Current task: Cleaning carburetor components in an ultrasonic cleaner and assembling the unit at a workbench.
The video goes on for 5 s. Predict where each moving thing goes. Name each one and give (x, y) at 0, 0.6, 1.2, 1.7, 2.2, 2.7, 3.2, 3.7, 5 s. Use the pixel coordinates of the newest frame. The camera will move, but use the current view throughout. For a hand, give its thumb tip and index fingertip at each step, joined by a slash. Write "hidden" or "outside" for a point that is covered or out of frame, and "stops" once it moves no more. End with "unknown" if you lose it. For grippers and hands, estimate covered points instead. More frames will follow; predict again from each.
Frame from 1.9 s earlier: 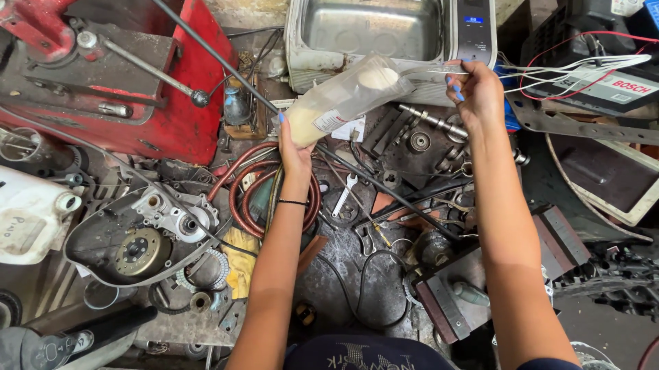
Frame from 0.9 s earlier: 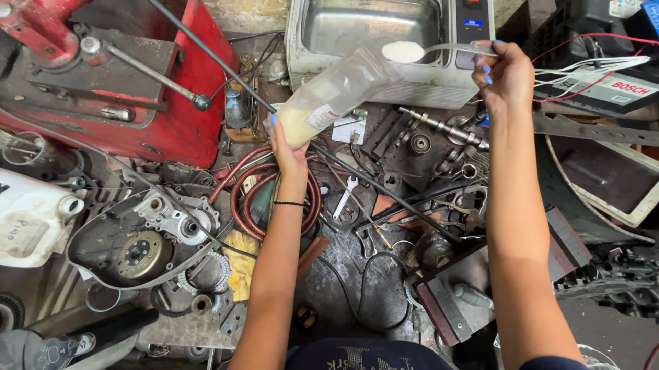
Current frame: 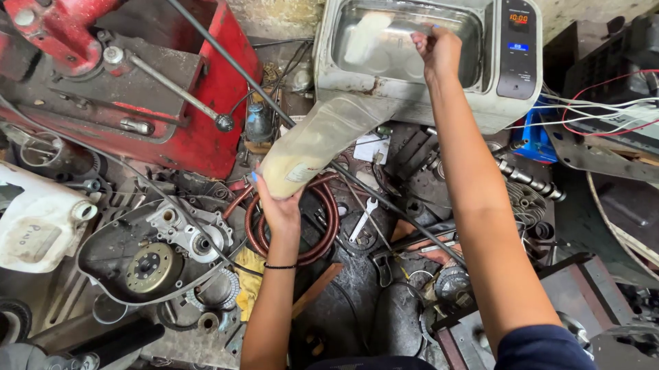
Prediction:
clear plastic bag of powder: (314, 144) (322, 147) (336, 140) (337, 139) (339, 127) (376, 125) (374, 154) (385, 147) (358, 129)
metal spoon: (396, 30) (436, 26) (476, 32) (503, 38) (511, 42) (472, 94) (386, 161) (387, 151) (446, 108)
left hand: (257, 177)/(258, 162) (261, 177)/(269, 162) (276, 169)/(291, 154) (278, 169)/(293, 155) (282, 160)/(295, 148) (309, 144)/(322, 137) (316, 144)/(330, 150) (323, 126)/(328, 132) (294, 145)/(305, 138)
right hand: (433, 29)/(423, 23) (471, 32)/(464, 24) (502, 43)/(498, 34) (534, 44)/(525, 41) (543, 43)/(532, 43) (503, 82)/(488, 84) (412, 168)/(412, 165) (410, 150)/(404, 139) (502, 101)/(483, 99)

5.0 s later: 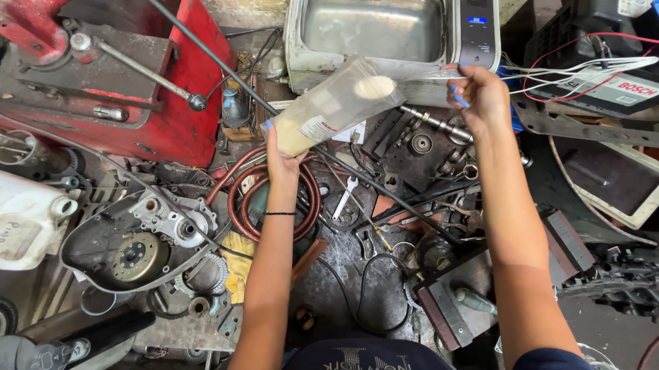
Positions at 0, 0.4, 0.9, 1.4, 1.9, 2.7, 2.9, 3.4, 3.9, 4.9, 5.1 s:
clear plastic bag of powder: (332, 108) (334, 104) (315, 92) (301, 92) (287, 95) (276, 96) (275, 95) (276, 99) (275, 123) (286, 132) (286, 133)
metal spoon: (412, 79) (433, 50) (466, 10) (460, 10) (416, 6) outside outside outside (454, 11) (341, 36) (371, 32)
left hand: (270, 126)/(281, 121) (270, 126)/(283, 121) (256, 125)/(269, 116) (245, 128)/(259, 117) (232, 133)/(247, 121) (222, 137)/(238, 125) (221, 138)/(237, 124) (222, 143)/(239, 128) (221, 162)/(241, 148) (230, 165)/(249, 153) (228, 166)/(248, 153)
right hand: (462, 68)/(445, 68) (489, 46)/(471, 43) (497, 25)/(490, 18) (487, 23)/(481, 17) (452, 14)/(443, 7) (396, 1)/outside outside outside outside/(468, 0) (349, 21)/(347, 28) (387, 31)/(375, 23)

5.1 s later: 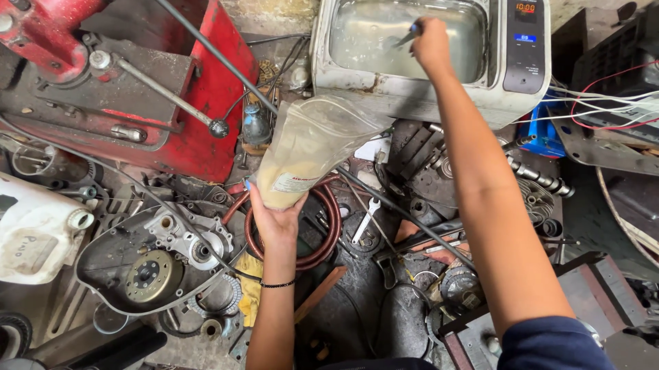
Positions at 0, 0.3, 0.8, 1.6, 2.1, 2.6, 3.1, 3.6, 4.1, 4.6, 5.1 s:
clear plastic bag of powder: (311, 150) (310, 148) (318, 146) (302, 140) (301, 140) (305, 140) (305, 141) (312, 141) (312, 138) (307, 139) (308, 144)
metal spoon: (404, 41) (447, 39) (392, 46) (392, 38) (391, 34) (387, 48) (454, 44) (381, 55) (433, 54) (432, 35) (373, 31)
right hand: (422, 41)/(409, 32) (458, 43)/(451, 44) (405, 47)/(391, 43) (476, 49)/(470, 47) (401, 46)/(392, 41) (401, 35)/(395, 40) (464, 55)/(456, 55) (388, 49)/(382, 53) (452, 50)/(442, 50) (439, 47)/(433, 47) (383, 22)/(377, 31)

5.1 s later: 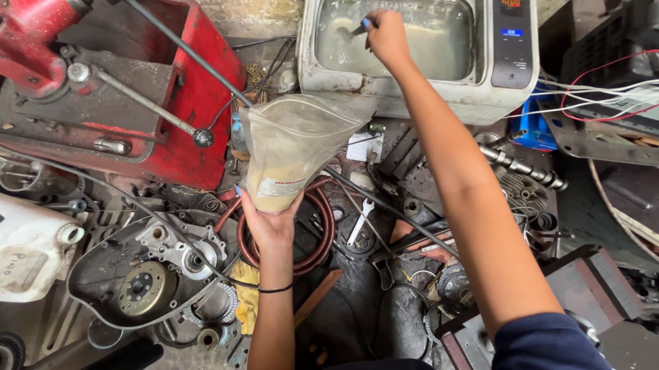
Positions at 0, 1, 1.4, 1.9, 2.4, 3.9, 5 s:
clear plastic bag of powder: (293, 149) (326, 164) (324, 191) (361, 217) (339, 265) (197, 356) outside
metal spoon: (356, 31) (457, 72) (467, 72) (481, 139) (459, 186) (251, 311) (236, 328)
left hand: (240, 189)/(259, 171) (274, 199)/(296, 179) (272, 217)/(294, 196) (301, 230)/(319, 212) (283, 271)/(308, 243) (179, 363)/(202, 346) (201, 357)/(219, 343)
right hand: (366, 21)/(360, 30) (476, 85)/(454, 71) (503, 77)/(492, 72) (537, 153)/(523, 151) (529, 232)/(516, 221) (249, 362)/(251, 324) (220, 366)/(225, 342)

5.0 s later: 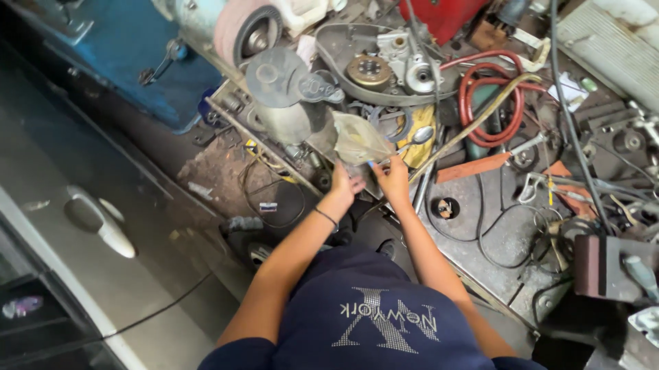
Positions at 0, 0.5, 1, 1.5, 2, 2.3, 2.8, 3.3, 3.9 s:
clear plastic bag of powder: (358, 141) (338, 129) stops
carburetor float bowl: (647, 327) (647, 327) (647, 327) (647, 327) outside outside (655, 265) (621, 200) (627, 185)
left hand: (341, 158)/(345, 164) (444, 192)/(452, 186) (569, 281)/(586, 277) (640, 320)/(649, 288) (652, 324)/outside outside (637, 287)/outside (606, 218)/(640, 178) (627, 214)/(658, 145)
right hand: (373, 162)/(386, 149) (480, 205)/(500, 190) (644, 321)/outside outside outside outside outside (642, 218)/(655, 204) (628, 186)/(631, 190)

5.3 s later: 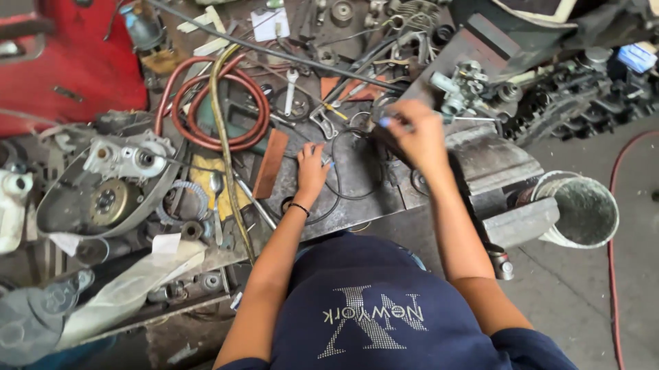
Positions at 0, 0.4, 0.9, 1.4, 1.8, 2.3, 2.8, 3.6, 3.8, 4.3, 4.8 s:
carburetor body: (461, 89) (461, 89) (458, 87) (426, 70) (351, 122) (329, 136) (330, 131) (328, 153) (328, 153) (320, 149) (309, 149)
left hand: (331, 165)/(324, 146) (392, 103)/(398, 79) (430, 85)/(437, 81) (396, 96)/(402, 74) (353, 137)/(343, 117) (335, 139)/(325, 128) (335, 151)/(325, 136) (306, 143)/(305, 135) (304, 145)/(299, 140) (310, 154)/(307, 144) (300, 147)/(296, 148)
right hand: (388, 123)/(389, 112) (463, 103)/(501, 68) (470, 99)/(477, 75) (439, 101)/(428, 85) (355, 159)/(350, 147) (347, 130)/(359, 121) (345, 118)/(355, 118) (332, 163)/(354, 164) (335, 160)/(352, 162) (341, 157)/(342, 152) (345, 154)/(344, 151)

